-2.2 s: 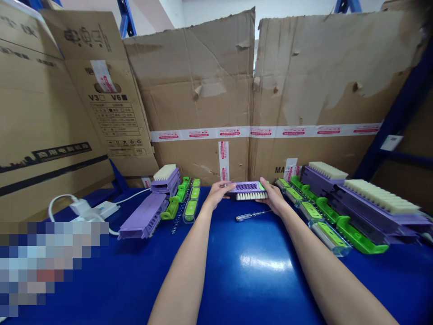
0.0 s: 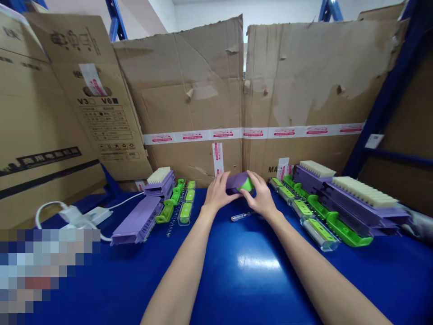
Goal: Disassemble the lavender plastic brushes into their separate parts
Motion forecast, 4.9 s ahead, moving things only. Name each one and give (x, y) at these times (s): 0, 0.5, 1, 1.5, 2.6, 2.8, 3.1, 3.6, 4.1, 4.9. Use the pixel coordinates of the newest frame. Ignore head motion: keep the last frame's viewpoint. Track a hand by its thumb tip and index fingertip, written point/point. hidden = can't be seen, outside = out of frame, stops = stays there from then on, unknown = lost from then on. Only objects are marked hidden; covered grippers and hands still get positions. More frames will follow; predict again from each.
green plastic end cap: (247, 185) (237, 170) (218, 179) (223, 184) (225, 188) (226, 190) (230, 192) (230, 192) (229, 191) (232, 189)
left hand: (241, 194)/(234, 174) (245, 182)/(233, 162) (224, 175)/(218, 177) (225, 183)/(222, 182) (226, 188)/(222, 185) (227, 190)/(224, 185) (233, 193)/(225, 185) (234, 191)/(222, 185) (240, 192)/(227, 183) (235, 189)/(225, 182)
right hand: (243, 189)/(247, 171) (248, 182)/(258, 168) (251, 181)/(255, 178) (254, 181)/(257, 178) (256, 182)/(258, 178) (256, 181)/(259, 178) (256, 181)/(257, 180) (254, 180)/(256, 178) (254, 180)/(256, 178) (257, 179)/(257, 180)

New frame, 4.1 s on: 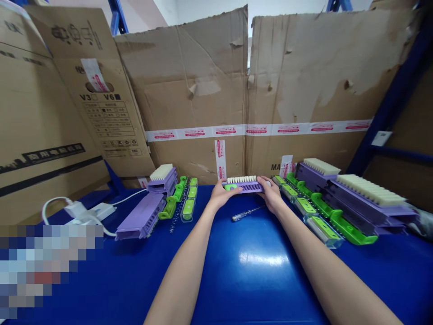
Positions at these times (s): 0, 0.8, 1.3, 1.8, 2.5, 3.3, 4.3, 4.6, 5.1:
lavender brush with cream bristles: (244, 185) (245, 184) (246, 184) (250, 190) (227, 178) stops
green plastic end cap: (231, 188) (234, 186) (235, 185) (239, 204) (240, 185) (241, 183) (240, 184) (242, 182) (241, 180)
left hand: (242, 189)/(229, 180) (237, 186)/(227, 179) (238, 185)/(225, 180) (244, 198)/(239, 184) (232, 179)/(230, 177) (232, 176)/(232, 177) (232, 173)/(230, 175) stops
right hand: (257, 177)/(259, 176) (260, 177)/(260, 177) (261, 176)/(261, 178) (257, 171)/(260, 168) (239, 185)/(237, 181) (239, 183)/(236, 180) (240, 182)/(235, 181) (241, 181)/(237, 179) (240, 179)/(239, 177)

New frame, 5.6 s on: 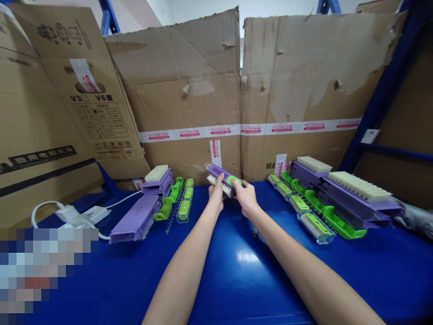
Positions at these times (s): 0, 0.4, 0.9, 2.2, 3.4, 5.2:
lavender brush with cream bristles: (221, 177) (221, 177) (223, 177) (242, 186) (235, 186) (237, 188)
green plastic end cap: (234, 181) (234, 181) (234, 182) (231, 192) (219, 185) (223, 185)
right hand: (233, 181)/(231, 178) (233, 180)/(232, 178) (233, 182)/(234, 181) (257, 178)/(261, 184) (250, 175)/(246, 180) (253, 177)/(254, 177)

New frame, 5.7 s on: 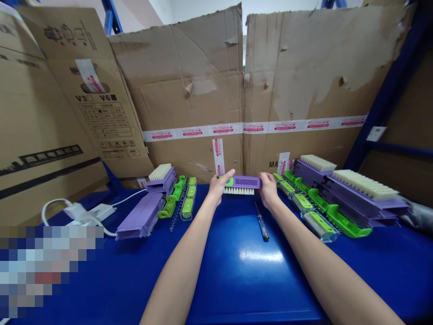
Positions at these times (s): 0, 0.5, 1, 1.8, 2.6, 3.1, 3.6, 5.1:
left hand: (233, 171)/(230, 173) (232, 171)/(228, 172) (223, 170)/(227, 180) (235, 174)/(227, 172) (232, 176)/(229, 175) (243, 190)/(236, 178) (242, 186)/(229, 176) (238, 185)/(229, 178)
right hand: (259, 174)/(260, 174) (260, 173)/(260, 174) (257, 170)/(255, 168) (253, 177)/(254, 178) (255, 179)/(254, 179) (256, 181)/(255, 182) stops

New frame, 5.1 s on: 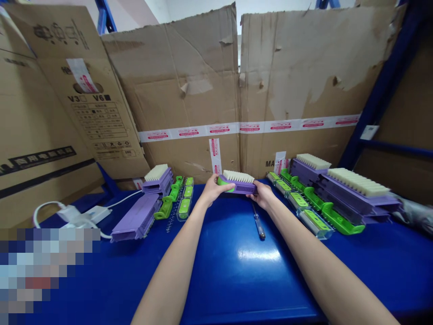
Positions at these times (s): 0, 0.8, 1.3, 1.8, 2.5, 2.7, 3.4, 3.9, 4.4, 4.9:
lavender brush with cream bristles: (239, 183) (241, 181) (244, 175) (242, 176) (245, 176) (248, 175) (238, 183) (233, 182) stops
green plastic end cap: (227, 185) (222, 180) (208, 177) (219, 187) (221, 190) stops
flat lime-green plastic plate: hidden hidden hidden hidden hidden hidden (234, 166) (248, 182) (247, 190) (247, 187)
thin metal spring: hidden hidden hidden hidden hidden (220, 181) (209, 181) (217, 183) (224, 184) (224, 180)
left hand: (235, 185)/(226, 177) (237, 184)/(222, 177) (219, 176)/(207, 172) (228, 191)/(218, 181) (226, 190)/(228, 186) (214, 184)/(217, 184) (206, 178)/(209, 182) (216, 185)/(217, 188) (219, 179)/(221, 177) (221, 175)/(217, 171)
right hand: (252, 181)/(250, 182) (254, 180)/(253, 181) (257, 179)/(256, 179) (259, 170)/(263, 168) (264, 168)/(269, 162) (266, 168)/(272, 165) (253, 181)/(258, 180) (241, 179)/(239, 171) (243, 176)/(238, 181) (243, 176)/(242, 178)

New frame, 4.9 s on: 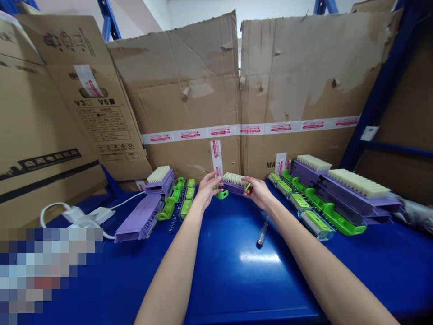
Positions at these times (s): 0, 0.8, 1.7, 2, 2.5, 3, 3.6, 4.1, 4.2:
flat lime-green plastic plate: (248, 188) (243, 185) (246, 180) (241, 189) (243, 179) (236, 198) (239, 201) stops
thin metal spring: (225, 181) (222, 181) hidden hidden hidden (221, 204) (221, 204) hidden hidden
left hand: (222, 177)/(218, 173) (220, 176)/(218, 178) (227, 181)/(219, 172) (235, 187)/(234, 182) (235, 187)/(232, 184) (210, 186)/(205, 183) (216, 182)/(209, 180) (228, 186)/(233, 174) (228, 187)/(235, 176)
right hand: (243, 177)/(243, 179) (242, 179)/(244, 177) (243, 180)/(246, 175) (240, 182)/(241, 181) (241, 179)/(240, 173) (236, 193)/(234, 188) (244, 191)/(249, 178) (235, 191)/(236, 176) (236, 193)/(236, 180)

